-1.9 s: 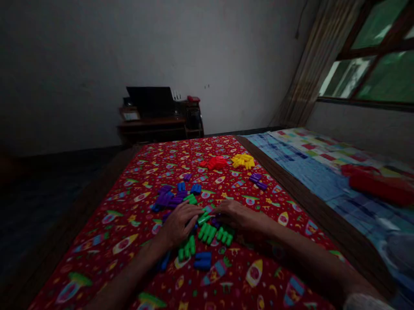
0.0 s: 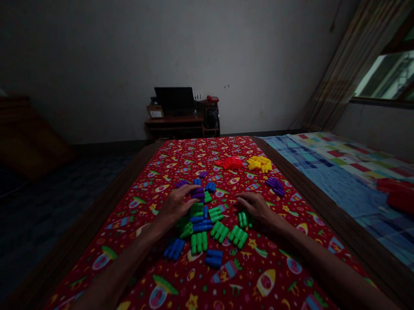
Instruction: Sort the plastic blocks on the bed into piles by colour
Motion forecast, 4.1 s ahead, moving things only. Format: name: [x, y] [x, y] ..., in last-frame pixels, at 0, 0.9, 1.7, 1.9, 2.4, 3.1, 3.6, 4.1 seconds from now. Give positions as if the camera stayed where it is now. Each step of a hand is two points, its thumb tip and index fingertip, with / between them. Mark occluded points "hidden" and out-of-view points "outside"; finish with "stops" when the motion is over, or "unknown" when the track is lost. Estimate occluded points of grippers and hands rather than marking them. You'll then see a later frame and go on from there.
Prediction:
purple block: [197, 194] [272, 182] [275, 182] hidden hidden hidden hidden hidden
purple block: hidden [177, 197] [223, 219] [243, 187] [272, 179] [273, 180] hidden hidden
purple block: [182, 184] [182, 184] [182, 184] [182, 184] [182, 185] [195, 184] [258, 191] [273, 181]
left hand: [197, 199]/[200, 188] [178, 202]/[180, 196] [224, 222]/[226, 205] [203, 198]/[206, 187] [181, 192]/[182, 186] [196, 188]/[195, 179] [202, 194]/[205, 190] [193, 194]/[197, 189]
right hand: [238, 199]/[234, 200] [268, 184]/[272, 186] [227, 216]/[221, 218] [249, 187]/[243, 188] [279, 177]/[277, 176] [245, 190]/[239, 185] [259, 194]/[262, 198] [280, 187]/[281, 186]

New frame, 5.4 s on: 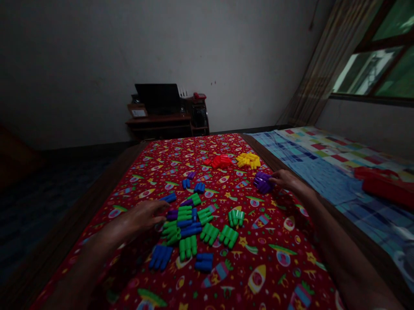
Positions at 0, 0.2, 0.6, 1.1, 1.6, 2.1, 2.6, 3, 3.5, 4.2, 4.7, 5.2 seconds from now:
purple block: [172, 214] [173, 215] [174, 213] [207, 209] [267, 166] [265, 175] hidden hidden hidden hidden hidden hidden
purple block: [186, 203] [186, 203] [186, 203] [186, 203] [186, 203] [187, 200] [210, 211] [205, 209] [258, 169] [262, 175] hidden hidden
small purple block: [191, 175] [191, 175] [191, 175] [191, 175] [191, 175] [191, 175] [191, 175] [191, 175] [191, 175] [191, 175] [214, 181] [269, 160]
green block: [195, 199] [195, 199] [195, 199] [195, 199] [195, 199] [195, 199] [214, 219] [217, 219] stops
left hand: [165, 218]/[171, 210] [165, 221]/[171, 213] [169, 218]/[168, 216] [200, 212]/[202, 209] [186, 201]/[188, 200] [187, 199]/[186, 200] [208, 210]/[209, 208] [204, 205]/[204, 205] [196, 201]/[201, 201] [190, 180]/[192, 177] [212, 180]/[211, 181] [235, 231]/[244, 215]
right hand: [269, 179]/[271, 184] [270, 180]/[271, 181] [270, 175]/[271, 178] [223, 215]/[214, 204] [269, 170]/[267, 168] [273, 174]/[267, 173] [220, 218]/[211, 210] [219, 218]/[214, 214] [261, 170]/[257, 170] [269, 166]/[264, 167] [243, 184]/[237, 180] [272, 163]/[270, 167]

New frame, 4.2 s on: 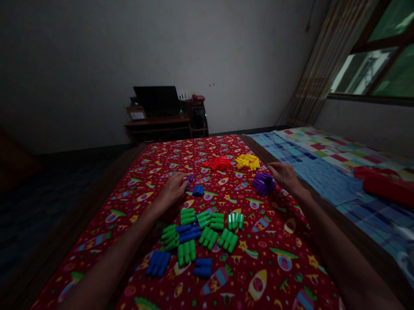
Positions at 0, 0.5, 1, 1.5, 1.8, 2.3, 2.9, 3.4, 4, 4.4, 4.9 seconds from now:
small purple block: [190, 177] [213, 183] [269, 162] [275, 182] [275, 182] [278, 184] [278, 184] hidden hidden hidden hidden
green block: [235, 221] [235, 221] [235, 221] [235, 221] [235, 221] [235, 221] [215, 222] [187, 210] [196, 203] [201, 198] [217, 180]
green three-tube block: [228, 240] [228, 240] [228, 240] [228, 240] [228, 240] [228, 240] [222, 237] [194, 226] stops
green three-tube block: [208, 238] [208, 238] [208, 238] [208, 238] [208, 238] [208, 238] [204, 224] [181, 219] [181, 219] hidden hidden
green three-tube block: [187, 252] [187, 252] [187, 252] [187, 252] [187, 252] [183, 250] [178, 234] [172, 238] stops
green three-tube block: [188, 216] [188, 216] [188, 216] [188, 216] [188, 216] [188, 216] [188, 216] [188, 216] [188, 216] [170, 199] [183, 204]
blue two-tube block: [202, 267] [202, 267] hidden hidden hidden hidden [188, 249] stops
blue three-tube block: [158, 263] [158, 263] [158, 263] [158, 263] [158, 263] [158, 263] [157, 252] [156, 244] stops
left hand: [189, 182]/[191, 179] [211, 182]/[210, 184] [234, 235]/[244, 218] [241, 251]/[248, 237] [235, 252]/[245, 239] [209, 280]/[228, 262] [182, 260]/[191, 234] [160, 207]/[167, 193] [163, 197]/[171, 194] [173, 195]/[176, 187] [190, 204]/[188, 204]
right hand: [268, 168]/[264, 168] [242, 186]/[236, 182] [272, 165]/[269, 169] [275, 181]/[284, 190] [278, 181]/[286, 189] [277, 176]/[282, 184] [232, 246]/[216, 217] [201, 215]/[194, 203] unknown

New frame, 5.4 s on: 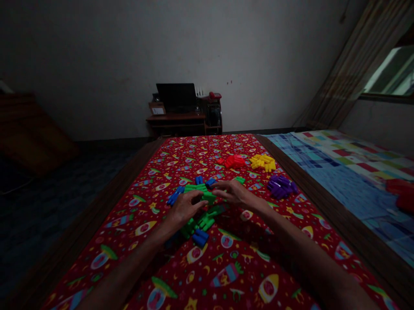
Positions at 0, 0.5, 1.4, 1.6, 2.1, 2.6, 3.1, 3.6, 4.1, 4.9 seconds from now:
green three-tube block: [209, 196] [237, 182] hidden hidden hidden hidden hidden hidden hidden hidden
left hand: [208, 201]/[207, 198] [189, 193]/[191, 187] [204, 197]/[204, 196] [199, 200]/[201, 196] [180, 207]/[186, 200] [200, 204]/[206, 194] [200, 199]/[200, 194] [204, 198]/[204, 185] [211, 201]/[209, 189] [219, 220]/[217, 209]
right hand: [217, 191]/[217, 195] [240, 183]/[240, 182] [212, 196]/[208, 185] [227, 183]/[223, 174] [252, 185]/[250, 186] [206, 207]/[201, 195] [227, 186]/[224, 181] [220, 191]/[213, 182] [214, 204]/[205, 200] [243, 179]/[246, 185]

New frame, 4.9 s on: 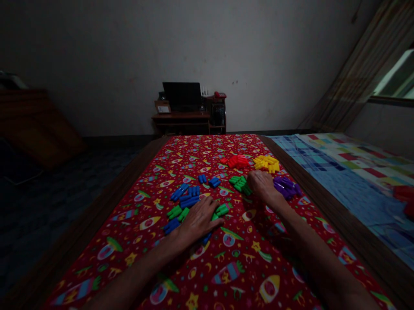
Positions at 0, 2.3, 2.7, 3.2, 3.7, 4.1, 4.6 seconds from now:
green block: [174, 213] [176, 212] [176, 208] [205, 198] [237, 178] [243, 177] hidden
left hand: [221, 218]/[220, 208] [178, 211]/[180, 208] [173, 211]/[178, 206] [206, 202]/[206, 192] [196, 209]/[199, 203] [186, 220]/[195, 211] [186, 210]/[188, 208]

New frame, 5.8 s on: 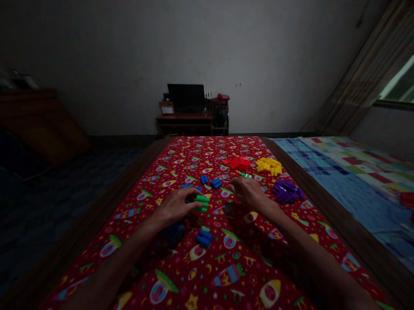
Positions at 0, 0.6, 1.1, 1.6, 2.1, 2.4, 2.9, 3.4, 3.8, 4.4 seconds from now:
green three-tube block: [201, 203] [240, 175] hidden hidden hidden hidden hidden hidden hidden hidden
blue two-tube block: [204, 239] [204, 239] [204, 239] [204, 239] [204, 239] [204, 239] [204, 239] [234, 220] [259, 226] [289, 225]
blue three-tube block: [173, 232] [173, 232] [173, 232] [173, 232] [173, 232] [173, 232] [173, 232] [204, 236] [207, 235] [212, 232]
small blue block: [204, 180] [204, 180] [204, 180] hidden hidden hidden [196, 201] hidden hidden hidden
small blue block: [216, 183] [216, 183] [216, 183] [215, 186] [214, 189] [212, 196] [204, 195] [207, 202] stops
left hand: [200, 204]/[202, 199] [215, 206]/[219, 205] [235, 198]/[238, 199] [219, 188]/[221, 186] [213, 183]/[215, 183] [209, 193]/[211, 192] [191, 191]/[198, 189] [192, 227]/[196, 209] [218, 233]/[224, 224] [212, 236]/[214, 226]
right hand: [230, 188]/[230, 190] [246, 176]/[235, 173] [245, 181]/[241, 182] [228, 182]/[226, 181] [231, 181]/[231, 186] [217, 197]/[212, 194] [207, 205]/[203, 197] [234, 223]/[231, 214] [262, 231]/[257, 212] [255, 239]/[246, 225]

